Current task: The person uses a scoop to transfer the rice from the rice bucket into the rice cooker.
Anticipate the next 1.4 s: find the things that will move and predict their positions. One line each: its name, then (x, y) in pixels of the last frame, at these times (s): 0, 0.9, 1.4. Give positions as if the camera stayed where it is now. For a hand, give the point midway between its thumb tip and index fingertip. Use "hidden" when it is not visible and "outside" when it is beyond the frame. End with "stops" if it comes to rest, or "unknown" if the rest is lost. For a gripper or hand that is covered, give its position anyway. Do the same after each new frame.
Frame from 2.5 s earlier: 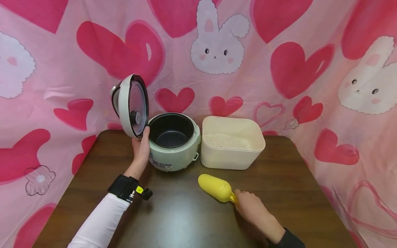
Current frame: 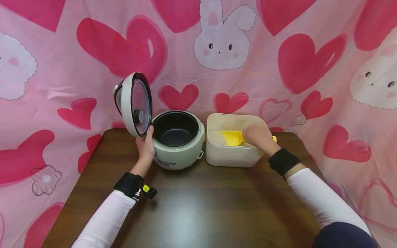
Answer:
right hand: (246, 139) (246, 140) (254, 135)

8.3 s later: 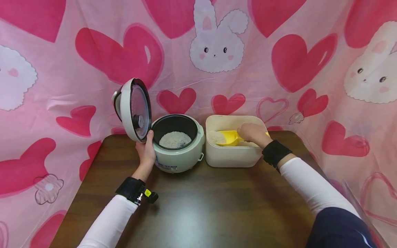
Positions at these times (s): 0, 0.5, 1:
right hand: (243, 140) (239, 135) (248, 133)

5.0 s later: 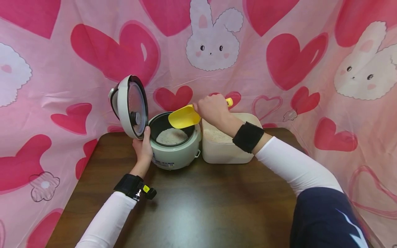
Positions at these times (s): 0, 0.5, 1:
yellow plastic scoop: (193, 114) (209, 114) (235, 118)
right hand: (202, 108) (220, 109) (247, 114)

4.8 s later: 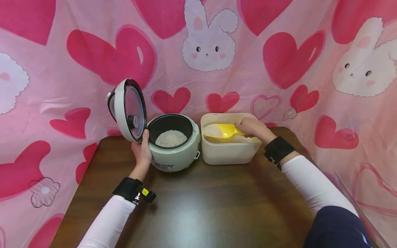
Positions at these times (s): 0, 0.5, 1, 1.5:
yellow plastic scoop: (230, 133) (234, 128) (232, 127) (224, 122)
right hand: (239, 130) (246, 128) (243, 127) (231, 121)

